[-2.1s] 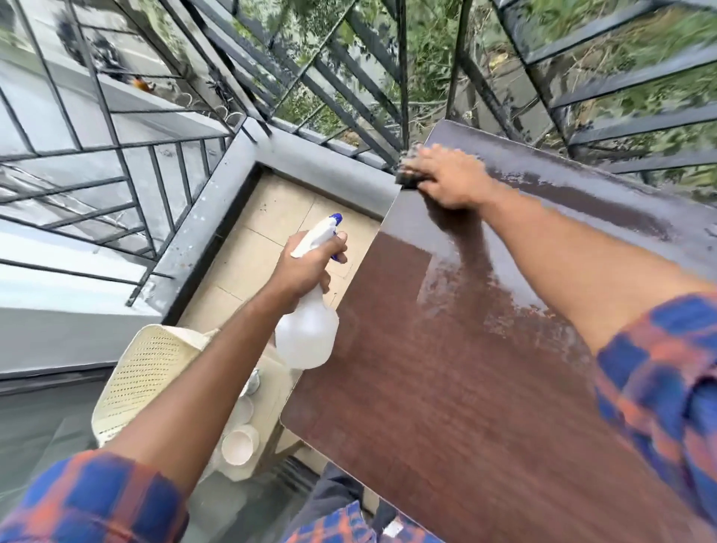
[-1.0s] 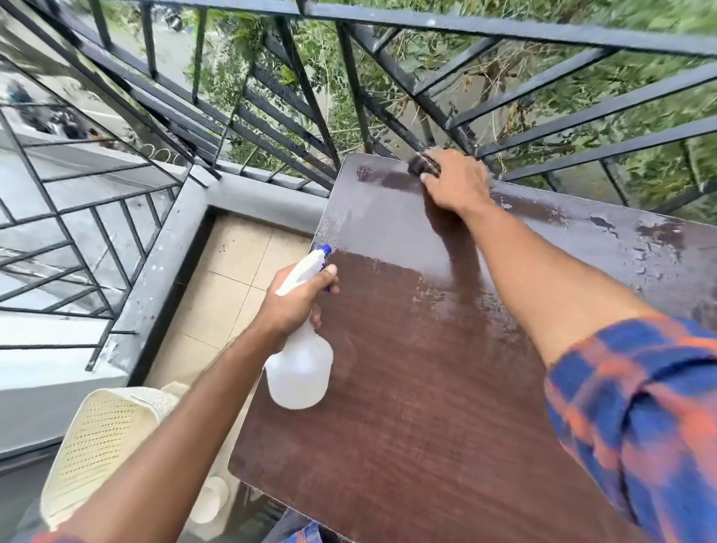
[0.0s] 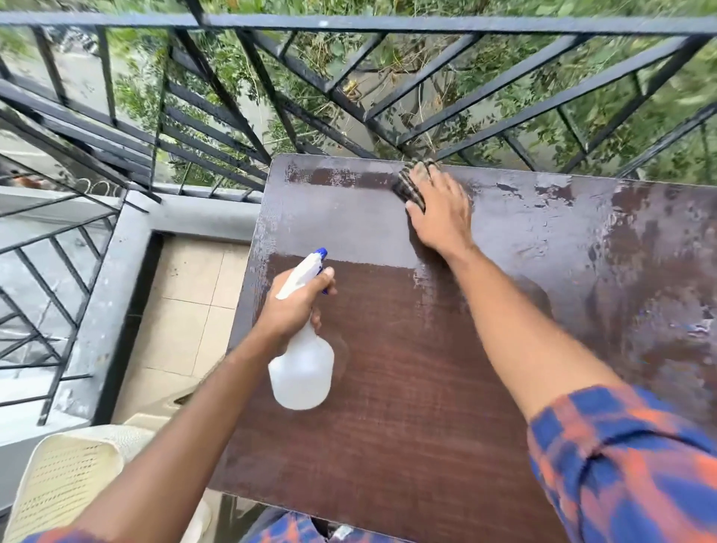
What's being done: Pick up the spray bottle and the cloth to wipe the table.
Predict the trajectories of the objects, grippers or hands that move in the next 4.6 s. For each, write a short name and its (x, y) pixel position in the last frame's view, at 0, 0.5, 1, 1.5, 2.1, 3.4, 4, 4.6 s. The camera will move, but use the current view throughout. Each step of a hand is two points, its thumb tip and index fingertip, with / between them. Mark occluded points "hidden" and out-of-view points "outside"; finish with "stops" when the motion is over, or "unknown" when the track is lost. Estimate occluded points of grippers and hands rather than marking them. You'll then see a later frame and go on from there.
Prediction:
white spray bottle with blue nozzle: (304, 343) (338, 354) (355, 369) (353, 390) (328, 387) (250, 389) (227, 412) (193, 468)
dark checkered cloth: (414, 185) (405, 316) (506, 224) (493, 316) (476, 353) (351, 235) (407, 265) (499, 347)
left hand: (331, 270)/(333, 285) (370, 281)/(369, 298) (392, 300)/(390, 318) (395, 320)/(389, 340) (359, 313)/(357, 328) (258, 310)/(264, 319) (251, 334)/(256, 339) (216, 389)/(222, 398)
right hand: (411, 208)/(417, 176) (420, 342)/(400, 316) (492, 252)/(511, 221) (485, 343)/(494, 309) (452, 376)/(450, 345) (342, 262)/(335, 235) (378, 279)/(399, 247) (481, 364)/(505, 341)

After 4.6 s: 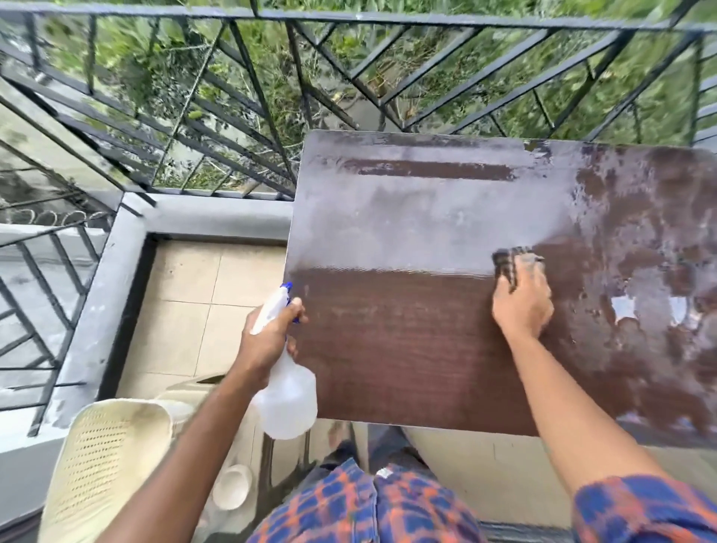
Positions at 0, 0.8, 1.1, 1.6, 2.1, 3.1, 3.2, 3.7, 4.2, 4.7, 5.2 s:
white spray bottle with blue nozzle: (283, 371) (247, 441) (255, 449) (230, 480) (276, 471) (528, 465) (532, 462) (551, 484) (607, 487) (605, 480) (529, 455)
dark checkered cloth: (515, 266) (362, 369) (529, 385) (290, 386) (443, 426) (546, 390) (563, 412) (702, 514) outside outside (596, 414)
left hand: (298, 302)/(302, 311) (265, 363)/(266, 367) (275, 372)/(278, 375) (250, 398)/(251, 402) (295, 391)/(298, 399) (549, 387)/(545, 400) (560, 390)/(554, 405) (626, 447)/(603, 467) (716, 465)/(676, 480) (716, 461)/(674, 474) (583, 395)/(557, 413)
right hand: (503, 282)/(519, 263) (372, 396)/(353, 368) (507, 406)/(528, 382) (292, 421)/(263, 387) (468, 455)/(431, 432) (555, 417)/(536, 389) (575, 440)/(554, 410) (706, 514)/(703, 493) outside outside (595, 430)/(598, 405)

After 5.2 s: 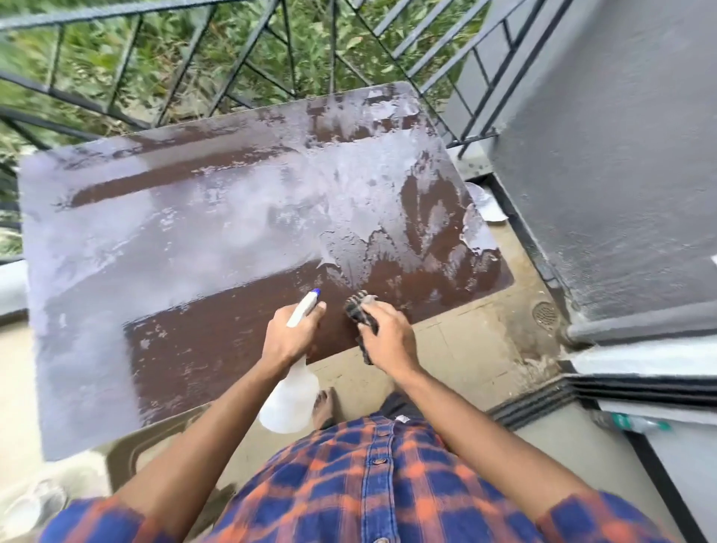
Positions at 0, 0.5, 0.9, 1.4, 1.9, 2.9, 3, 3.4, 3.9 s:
white spray bottle with blue nozzle: (295, 374) (347, 361) (364, 347) (353, 339) (301, 333) (292, 312) (300, 304) (317, 288) (311, 280)
dark checkered cloth: (362, 317) (495, 260) (483, 248) (426, 233) (363, 241) (301, 239) (328, 226) (454, 179) (316, 209)
left hand: (322, 305)/(313, 329) (355, 297)/(356, 314) (361, 284)/(363, 290) (347, 277)/(350, 283) (292, 269)/(299, 278) (281, 248)/(290, 262) (287, 242)/(297, 254) (300, 229)/(309, 239) (288, 221)/(299, 234)
right hand: (363, 330)/(362, 309) (493, 276)/(497, 260) (463, 261)/(473, 240) (430, 252)/(425, 227) (353, 262)/(354, 228) (307, 266)/(298, 238) (338, 246)/(329, 225) (439, 194)/(450, 176) (330, 229)/(317, 212)

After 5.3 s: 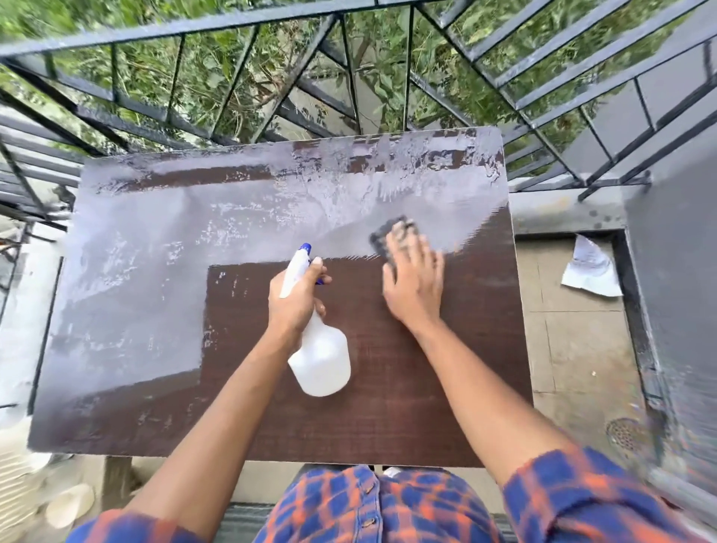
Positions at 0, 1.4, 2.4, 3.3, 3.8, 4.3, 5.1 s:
white spray bottle with blue nozzle: (315, 330) (300, 259) (293, 249) (250, 256) (265, 270) (288, 286) (304, 287)
dark checkered cloth: (394, 237) (406, 149) (433, 149) (433, 142) (438, 172) (387, 259) (488, 176)
left hand: (317, 260)/(325, 272) (301, 198)/(310, 207) (291, 187)/(299, 196) (245, 196)/(253, 203) (262, 208)/(270, 216) (288, 222)/(297, 231) (299, 221)/(310, 228)
right hand: (390, 268)/(396, 237) (404, 171)/(409, 142) (415, 161)/(431, 138) (411, 160)/(425, 135) (425, 193)/(430, 170) (396, 286)/(381, 266) (477, 197)/(482, 175)

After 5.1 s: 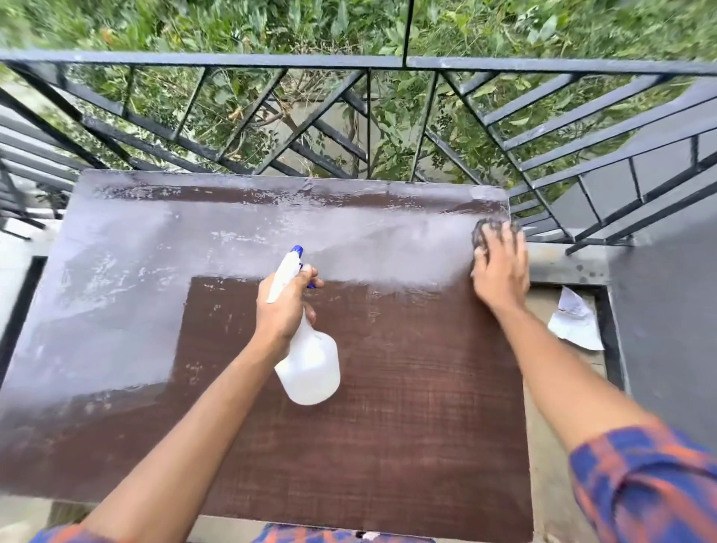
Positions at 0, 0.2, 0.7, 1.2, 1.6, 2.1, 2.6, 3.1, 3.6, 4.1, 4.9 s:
white spray bottle with blue nozzle: (305, 337) (284, 315) (194, 263) (172, 268) (182, 275) (180, 309) (206, 327) (273, 353) (267, 380) (232, 428) (226, 477)
dark checkered cloth: (492, 235) (491, 198) (318, 177) (265, 209) (370, 204) (394, 236) (262, 286) (511, 354) (443, 327) (360, 378) (281, 449)
left hand: (307, 268)/(317, 276) (285, 250)/(293, 257) (194, 204)/(200, 211) (174, 211)/(181, 217) (189, 215)/(197, 222) (199, 249)/(206, 256) (231, 262)/(240, 269) (303, 289)/(310, 295) (297, 312)/(302, 317) (259, 358)/(266, 361) (283, 416)/(284, 425)
right hand: (480, 255)/(485, 233) (469, 208)/(488, 190) (292, 188)/(303, 172) (269, 233)/(261, 214) (347, 218)/(363, 196) (375, 256)/(386, 238) (257, 325)/(251, 299) (512, 347)/(521, 350) (424, 357)/(426, 329) (358, 421)/(356, 395) (285, 502)/(272, 466)

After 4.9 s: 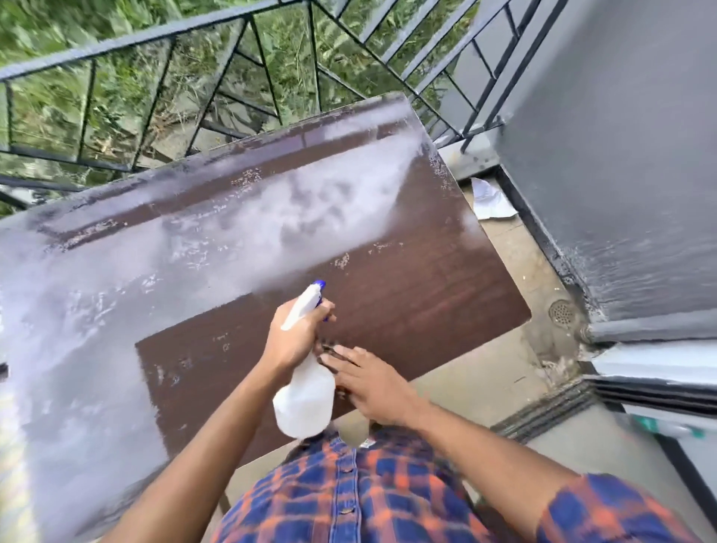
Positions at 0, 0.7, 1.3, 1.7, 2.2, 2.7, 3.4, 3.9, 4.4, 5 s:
white spray bottle with blue nozzle: (306, 372) (210, 435) outside outside outside outside outside outside outside outside
dark checkered cloth: (332, 358) (406, 349) (316, 376) (74, 531) (85, 425) (251, 321) (233, 245) (27, 382) (62, 292) outside
left hand: (327, 305)/(330, 313) (223, 360)/(230, 367) (59, 495)/(70, 493) outside outside outside outside outside outside outside
right hand: (357, 392)/(331, 375) (378, 378)/(395, 354) (295, 399)/(317, 362) outside/(58, 539) (97, 440)/(72, 413) (238, 335)/(245, 305) (228, 264)/(235, 239) (51, 391)/(16, 391) (66, 322)/(46, 296) outside

